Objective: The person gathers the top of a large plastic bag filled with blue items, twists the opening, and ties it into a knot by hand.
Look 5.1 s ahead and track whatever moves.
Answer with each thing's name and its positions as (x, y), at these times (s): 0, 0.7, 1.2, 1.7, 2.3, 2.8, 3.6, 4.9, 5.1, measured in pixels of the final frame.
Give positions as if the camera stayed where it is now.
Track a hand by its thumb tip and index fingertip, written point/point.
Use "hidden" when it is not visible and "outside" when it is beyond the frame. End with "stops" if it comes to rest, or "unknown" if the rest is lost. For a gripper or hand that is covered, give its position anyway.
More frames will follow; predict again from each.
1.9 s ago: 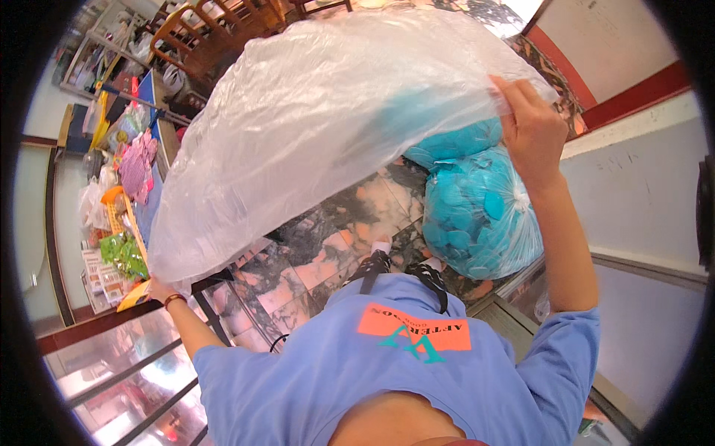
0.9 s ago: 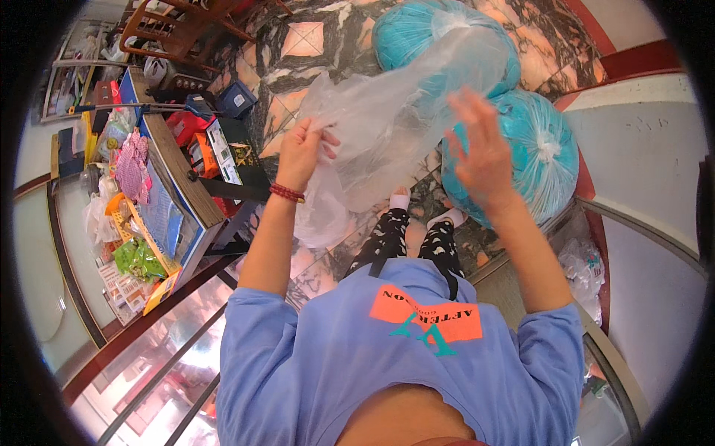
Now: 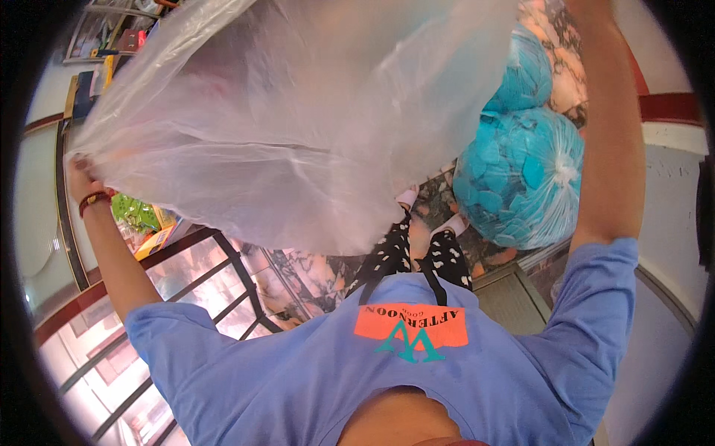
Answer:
large clear plastic bag: (313, 123) (392, 183) (328, 197) (366, 261) (444, 134) (449, 131) (441, 131) (417, 140) (413, 138)
left hand: (78, 161)/(84, 162) (304, 288)/(307, 280) (155, 280)/(157, 276) (189, 358)/(178, 357) (408, 207)/(412, 215) (471, 194)/(469, 156) (414, 113)/(416, 115) (466, 122)/(468, 127) (466, 126)/(468, 130)
right hand: outside (518, 260)/(525, 261) (451, 55)/(456, 65) (524, 2)/outside (501, 163)/(513, 156) (453, 212)/(454, 214) (498, 195)/(509, 185) (563, 177)/(574, 184) (566, 183)/(571, 182)

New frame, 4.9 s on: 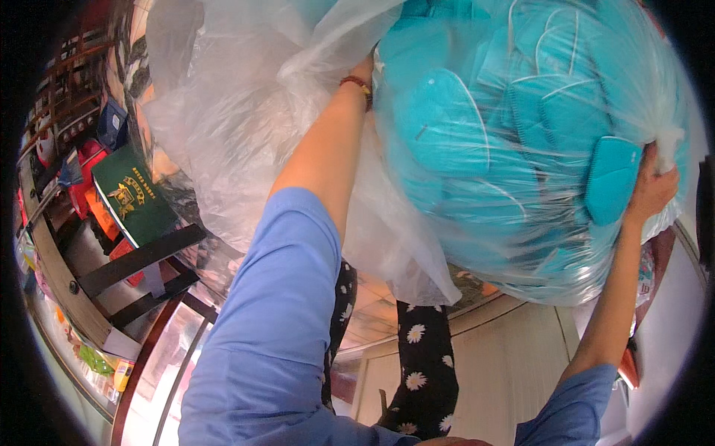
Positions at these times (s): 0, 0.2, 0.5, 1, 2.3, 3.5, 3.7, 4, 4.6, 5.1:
large clear plastic bag: (279, 128) (270, 128) (257, 133) (237, 136) (199, 232) (217, 285) (232, 289) (252, 297) (243, 335) (298, 344)
tied bag of blue masks: (525, 145) (520, 145) (509, 147) (487, 204) (358, 190) (436, 158) (437, 159) (428, 185) (442, 230) (433, 237)
left hand: (373, 37)/(388, 45) (378, 44)/(391, 51) (367, 100)/(380, 106) (332, 215)/(347, 216) (309, 311)/(309, 308) (234, 90)/(211, 76) (227, 93)/(237, 112) (219, 126)/(224, 120) (233, 158)/(226, 142) (582, 210)/(577, 187)
right hand: (650, 141)/(668, 154) (659, 160)/(664, 151) (641, 223)/(643, 213) (490, 440)/(516, 427) (383, 374)/(403, 327) (334, 408)/(338, 378) (324, 405)/(325, 388) (341, 413)/(343, 398) (314, 389)/(315, 382) (310, 373)/(310, 368)

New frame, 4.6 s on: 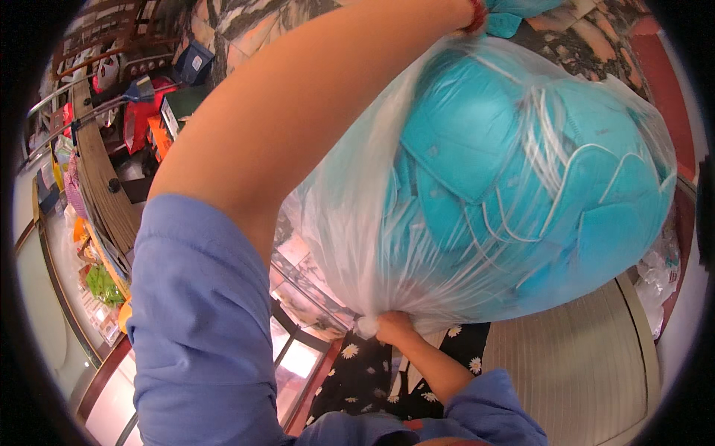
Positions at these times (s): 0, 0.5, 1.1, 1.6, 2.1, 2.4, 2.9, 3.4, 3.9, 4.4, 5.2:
large clear plastic bag: (357, 217) (420, 231) (522, 116) (484, 146) (420, 100) (357, 107) (338, 140) (354, 150) (363, 174) (304, 156) (317, 129)
tied bag of blue masks: (520, 184) (503, 205) (483, 165) (457, 145) (379, 88) (362, 85) (359, 116) (372, 129) (312, 123) (350, 63) (350, 63)
loose blue face mask: hidden hidden hidden hidden (558, 151) (558, 151) (558, 151) (558, 151) (558, 151) (558, 151) (462, 121)
left hand: (452, 23)/(439, 18) (625, 110)/(619, 101) (570, 179)/(573, 173) (594, 127)/(591, 125) (457, 123)/(488, 68) (393, 169)/(396, 122) (416, 248)/(442, 231) (434, 243)/(431, 240) (441, 303)/(444, 302) (298, 307)/(309, 314) (220, 259)/(225, 248)
right hand: (384, 335)/(384, 329) (377, 321)/(378, 317) (600, 297)/(585, 292) (520, 210)/(527, 199) (385, 86)/(415, 57) (435, 122)/(432, 104) (492, 146)/(481, 148) (494, 115)/(483, 116) (333, 138)/(355, 121) (477, 139)/(514, 126) (474, 119)/(472, 103)

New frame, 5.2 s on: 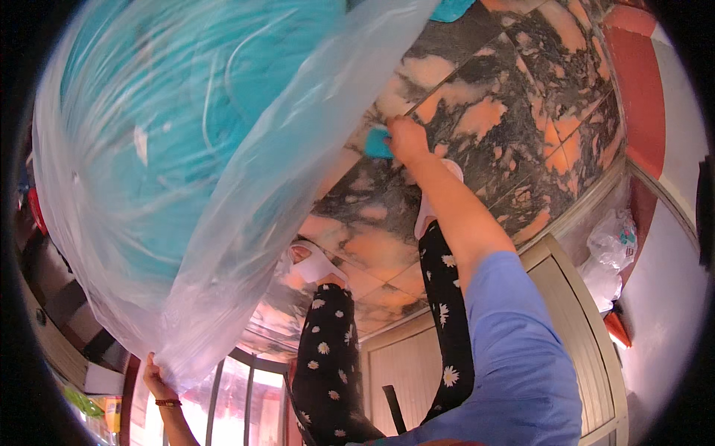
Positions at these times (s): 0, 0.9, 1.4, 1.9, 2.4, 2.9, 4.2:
large clear plastic bag: (201, 178) (169, 124) (159, 133) (224, 177) (182, 220) (241, 153) (185, 247)
tied bag of blue masks: (184, 117) (184, 117) (184, 117) (184, 117) (184, 117) (184, 117) (219, 188)
loose blue face mask: (378, 143) (413, 36) (343, 60) (347, 137) (231, 250) (231, 250) hidden
small bunch of blue face masks: (450, 9) (433, 20) (365, 44) (145, 202) (121, 305) stops
left hand: (157, 369)/(156, 354) (134, 358)/(138, 364) (142, 354)/(144, 361) (249, 385)/(263, 384) (279, 424)/(266, 422) (212, 318)/(157, 313) (257, 378)/(262, 378)
right hand: (394, 135)/(389, 113) (437, 24)/(447, 6) (368, 54)/(383, 35) (153, 319)/(157, 79) outside outside (401, 321)/(449, 305)

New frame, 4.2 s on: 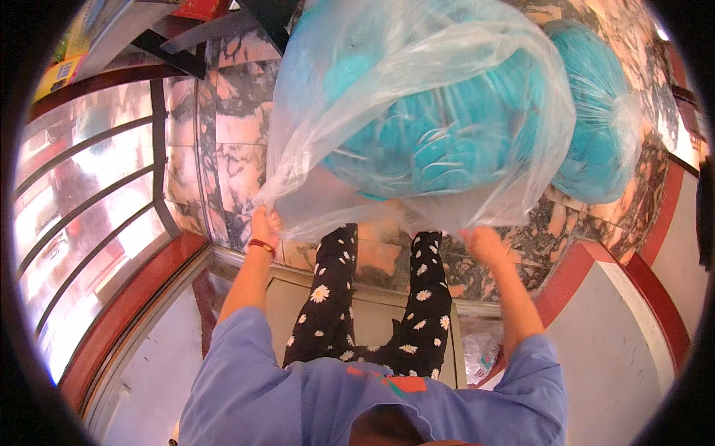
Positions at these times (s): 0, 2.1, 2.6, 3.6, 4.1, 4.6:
large clear plastic bag: (413, 111) (337, 169) (364, 207) (75, 268) (43, 248) (45, 228)
tied bag of blue masks: (425, 111) (335, 155) (356, 193) (81, 260) (47, 247) (48, 225)
left hand: (263, 204)/(268, 208) (226, 206)/(224, 203) (247, 225)/(253, 233) (83, 274)/(88, 284) (50, 268)/(52, 270) (56, 247)/(55, 245)
right hand: (461, 231)/(474, 242) (441, 292)/(436, 298) (437, 305)/(436, 320) (81, 303)/(81, 319) (41, 240)/(41, 240) (39, 218)/(38, 219)

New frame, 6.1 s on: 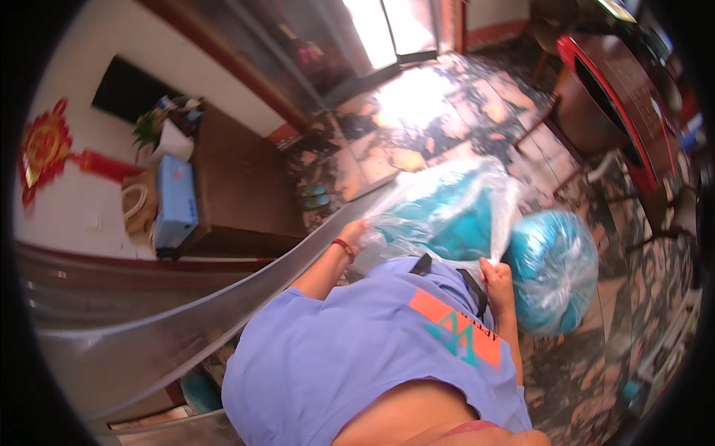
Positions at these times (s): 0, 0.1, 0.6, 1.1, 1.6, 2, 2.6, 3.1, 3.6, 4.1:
large clear plastic bag: (441, 212) (459, 207) (511, 185) (490, 216) (534, 216) (497, 216) (517, 201) (544, 201) (533, 166) (519, 167)
tied bag of blue masks: (441, 217) (453, 217) (495, 198) (485, 215) (501, 216) (484, 213) (505, 194) stops
left hand: (368, 220)/(368, 222) (381, 221)/(386, 224) (420, 212)/(426, 214) (414, 253)/(408, 258) (477, 227)/(469, 241) (354, 275)/(347, 279) (411, 166)/(403, 150) (550, 190)/(548, 179) (554, 203)/(553, 194) (549, 178)/(554, 170)
right hand: (483, 261)/(485, 280) (516, 252)/(517, 271) (595, 204)/(592, 210) (559, 281)/(559, 283) (606, 219)/(604, 218) (613, 240)/(612, 245) (625, 240)/(626, 236) (621, 215)/(622, 213) (567, 158)/(567, 146) (538, 191)/(530, 182)

